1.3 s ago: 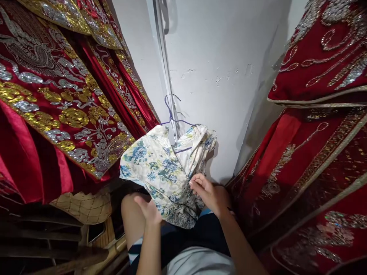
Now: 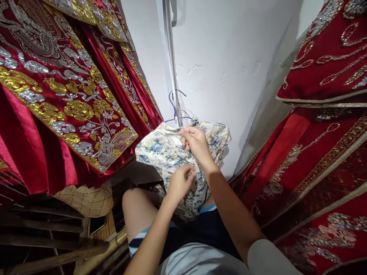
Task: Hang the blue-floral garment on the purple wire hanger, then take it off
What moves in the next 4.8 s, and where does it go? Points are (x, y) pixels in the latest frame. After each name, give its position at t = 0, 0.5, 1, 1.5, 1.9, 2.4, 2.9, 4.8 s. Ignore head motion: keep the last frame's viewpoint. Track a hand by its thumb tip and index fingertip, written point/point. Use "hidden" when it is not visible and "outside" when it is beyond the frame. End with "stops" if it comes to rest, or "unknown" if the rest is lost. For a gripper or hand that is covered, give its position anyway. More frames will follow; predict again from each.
blue-floral garment: (182, 159) (176, 165) (187, 162) (191, 176) (187, 195) (179, 185) (175, 180) (187, 157)
purple wire hanger: (178, 125) (176, 124) (174, 132) (175, 129) (175, 129) (175, 129) (185, 132) (174, 115)
left hand: (193, 175)/(196, 174) (152, 124)/(155, 125) (154, 166)/(152, 171) (174, 167)/(177, 170) (181, 169)/(183, 165) (160, 181)/(153, 192) (153, 160)/(146, 169) (151, 128)/(148, 134)
right hand: (181, 130)/(179, 134) (180, 147)/(182, 152) (189, 166)/(189, 170) (196, 168)/(197, 176) (183, 181)/(185, 181) (184, 136)/(181, 138) (196, 150)/(200, 154) (226, 112)/(215, 111)

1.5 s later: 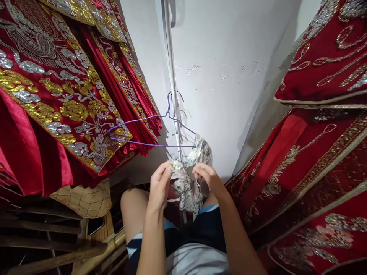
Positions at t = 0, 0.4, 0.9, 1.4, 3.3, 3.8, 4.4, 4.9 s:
blue-floral garment: (189, 177) (185, 197) (178, 186) (173, 182) (185, 158) (136, 212) (183, 166) (178, 171)
purple wire hanger: (161, 131) (161, 131) (161, 131) (183, 133) (172, 116) (128, 178) (191, 122) (176, 134)
left hand: (172, 168)/(175, 171) (179, 170)/(181, 166) (158, 183)/(151, 194) (151, 162)/(144, 170) (149, 129)/(146, 135) (138, 134)/(145, 155) (139, 158)/(155, 159) (164, 180)/(158, 174)
right hand: (194, 169)/(195, 177) (181, 182)/(184, 182) (182, 137)/(179, 139) (195, 151)/(198, 155) (224, 114)/(213, 112) (182, 159)/(178, 153) (235, 132)/(231, 137) (234, 151)/(231, 151)

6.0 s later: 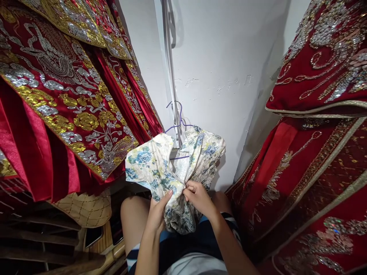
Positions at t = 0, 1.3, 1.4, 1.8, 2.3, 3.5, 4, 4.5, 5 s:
blue-floral garment: (176, 174) (176, 171) (176, 171) (177, 171) (182, 177) (187, 181) (202, 212) (201, 208) (178, 184)
purple wire hanger: (178, 139) (176, 132) (176, 132) (177, 128) (181, 129) (178, 136) stops
left hand: (173, 190)/(168, 183) (186, 200)/(187, 202) (187, 201)/(188, 203) (191, 205)/(191, 212) (178, 147)/(179, 135) (151, 174)/(151, 178) (209, 185)/(213, 184) unknown
right hand: (184, 190)/(189, 196) (190, 168)/(192, 172) (191, 161)/(192, 165) (190, 136)/(191, 138) (192, 136)/(192, 139) (200, 181)/(206, 186) unknown

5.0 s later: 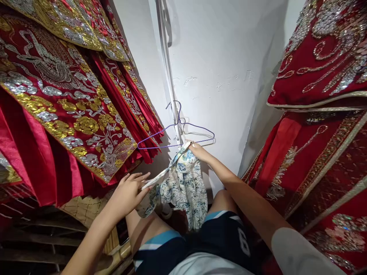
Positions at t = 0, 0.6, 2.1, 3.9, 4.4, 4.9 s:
blue-floral garment: (181, 184) (181, 182) (184, 168) (172, 178) (172, 175) (174, 176)
purple wire hanger: (177, 135) (191, 136) (180, 128) (177, 137) stops
left hand: (152, 187)/(149, 190) (147, 154)/(149, 152) (139, 146)/(135, 139) unknown
right hand: (187, 144)/(185, 146) (202, 152)/(208, 158) (227, 134)/(220, 136) (196, 179)/(197, 183) (183, 190)/(186, 197) (189, 191)/(192, 198)

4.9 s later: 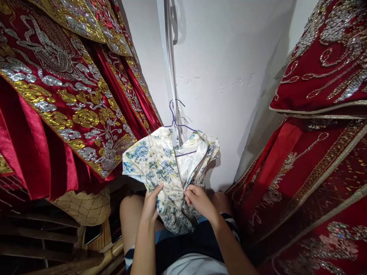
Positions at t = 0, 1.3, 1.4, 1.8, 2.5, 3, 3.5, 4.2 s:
blue-floral garment: (171, 176) (180, 170) (179, 171) (177, 169) (189, 183) (185, 208) (177, 188) (177, 185)
purple wire hanger: (175, 138) (175, 130) (175, 130) (173, 137) (174, 136) (174, 136) (174, 136) (184, 137)
left hand: (163, 184)/(160, 181) (173, 150)/(174, 141) (174, 147)/(176, 139) (129, 138)/(134, 140) (162, 170)/(163, 172) (184, 170)/(187, 170) (159, 189)/(158, 197) (152, 150)/(153, 144)
right hand: (185, 192)/(188, 198) (181, 138)/(181, 142) (181, 138)/(180, 142) (179, 164)/(183, 169) (195, 180)/(198, 186) (179, 197)/(176, 188) (186, 146)/(180, 144) (192, 153)/(192, 155)

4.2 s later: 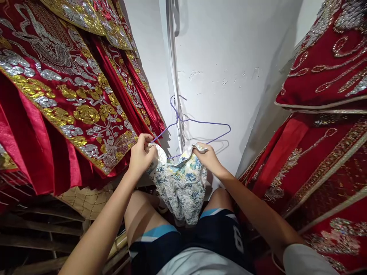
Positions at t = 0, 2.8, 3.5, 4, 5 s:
blue-floral garment: (179, 182) (179, 164) (174, 170) (177, 171) (183, 163)
purple wire hanger: (186, 134) (179, 126) (180, 136) (181, 135) (182, 126)
right hand: (194, 150)/(194, 152) (231, 128)/(226, 129) (185, 178)/(187, 187) (185, 184)/(190, 192) (186, 134)/(186, 138)

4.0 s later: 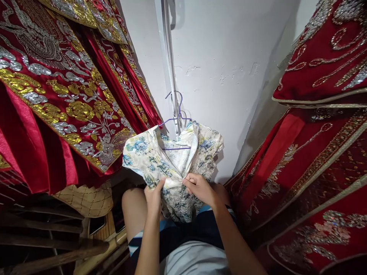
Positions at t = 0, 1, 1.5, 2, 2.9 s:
blue-floral garment: (174, 168) (180, 160) (179, 163) (187, 160) (190, 194)
purple wire hanger: (178, 132) (178, 123) (180, 122) (178, 130) (180, 128)
left hand: (163, 178)/(158, 175) (188, 178)/(190, 179) (165, 125)/(167, 125) (155, 162)/(155, 167) (191, 175)/(195, 170)
right hand: (182, 181)/(188, 188) (183, 131)/(183, 135) (183, 141)/(188, 148) (194, 165)/(196, 171) (186, 176)/(185, 173)

